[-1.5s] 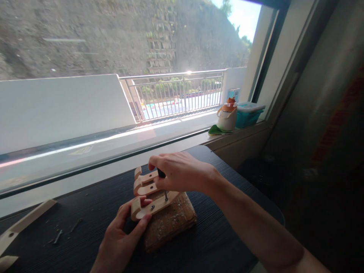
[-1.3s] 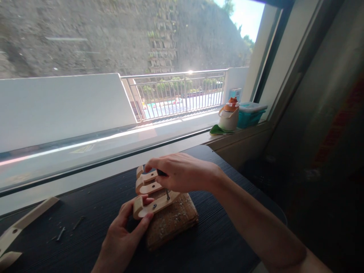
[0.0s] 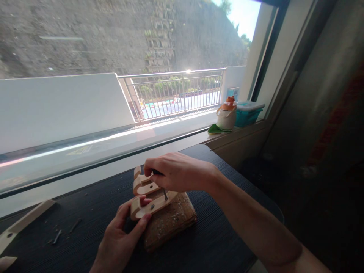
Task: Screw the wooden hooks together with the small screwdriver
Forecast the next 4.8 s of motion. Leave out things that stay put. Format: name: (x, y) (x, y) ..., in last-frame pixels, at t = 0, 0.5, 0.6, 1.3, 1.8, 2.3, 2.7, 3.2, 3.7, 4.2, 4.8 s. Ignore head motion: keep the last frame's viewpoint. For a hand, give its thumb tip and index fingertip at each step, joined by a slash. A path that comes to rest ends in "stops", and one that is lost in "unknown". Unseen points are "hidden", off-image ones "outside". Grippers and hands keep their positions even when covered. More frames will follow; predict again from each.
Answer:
small black-handled screwdriver: (160, 182) (160, 181) (160, 181) (163, 179) (163, 180) (160, 184) (160, 182) (161, 180) (147, 187) (144, 190) (143, 190)
right hand: (152, 176)/(147, 176) (151, 176)/(146, 174) (152, 174)/(148, 172) (154, 165)/(158, 168) (158, 169)/(157, 170) (150, 173)/(151, 175) (154, 173)/(155, 172) (156, 169)/(163, 171) (139, 179)/(149, 178) (137, 186)/(143, 187) (137, 190)/(141, 189)

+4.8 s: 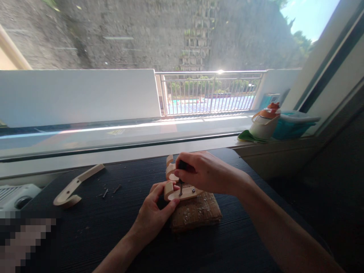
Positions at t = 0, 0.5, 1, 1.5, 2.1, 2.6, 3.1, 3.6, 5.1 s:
small black-handled screwdriver: (182, 175) (182, 175) (181, 175) (180, 174) (181, 174) (182, 175) (197, 167) (195, 171) (195, 173)
right hand: (178, 173)/(180, 174) (178, 172)/(180, 174) (178, 170)/(179, 173) (174, 171)/(182, 171) (174, 172)/(182, 171) (177, 175)/(180, 175) (193, 163)/(199, 164) (188, 167)/(193, 167) (190, 168)/(192, 168)

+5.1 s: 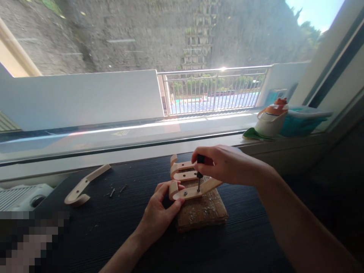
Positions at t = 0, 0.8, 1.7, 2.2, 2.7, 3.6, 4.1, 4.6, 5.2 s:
right hand: (195, 168)/(196, 167) (198, 167)/(199, 169) (196, 162)/(201, 165) (201, 166)/(200, 165) (201, 163)/(196, 161) (199, 161)/(201, 165) (193, 164)/(193, 163) (195, 159)/(194, 157) (201, 164)/(201, 161)

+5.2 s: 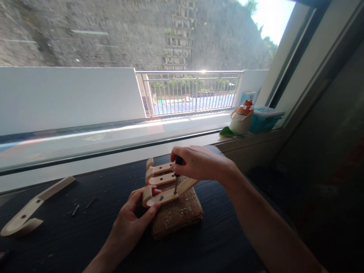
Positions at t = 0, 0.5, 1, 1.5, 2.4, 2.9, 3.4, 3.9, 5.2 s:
small black-handled screwdriver: (177, 173) (178, 173) (176, 173) (176, 176) (175, 175) (162, 180) stops
right hand: (174, 166)/(175, 164) (174, 167)/(178, 168) (171, 161)/(176, 165) (172, 164)/(175, 170) (167, 162)/(176, 165) (150, 172)/(164, 174) (148, 178)/(152, 174) (148, 170)/(161, 167) (150, 169)/(155, 167)

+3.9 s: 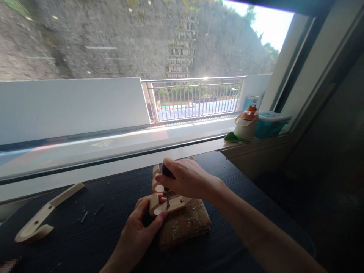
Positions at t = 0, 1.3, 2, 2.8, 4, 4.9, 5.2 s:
small black-handled screwdriver: (167, 186) (167, 187) (165, 187) (166, 189) (166, 189) (168, 187) (181, 177)
right hand: (156, 178)/(168, 174) (158, 177)/(161, 175) (160, 183)/(156, 176) (162, 185)/(160, 183) (161, 185)/(158, 179) (162, 182)/(162, 177) (174, 173)/(172, 171)

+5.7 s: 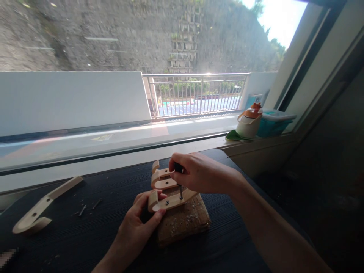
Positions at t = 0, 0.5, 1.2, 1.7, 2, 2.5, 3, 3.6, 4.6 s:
right hand: (173, 174)/(172, 172) (172, 173)/(172, 173) (174, 174)/(169, 167) (174, 168)/(177, 167) (174, 172)/(170, 172) (173, 176)/(168, 174) (172, 173)/(169, 171) (175, 171)/(172, 165) (176, 174)/(171, 174)

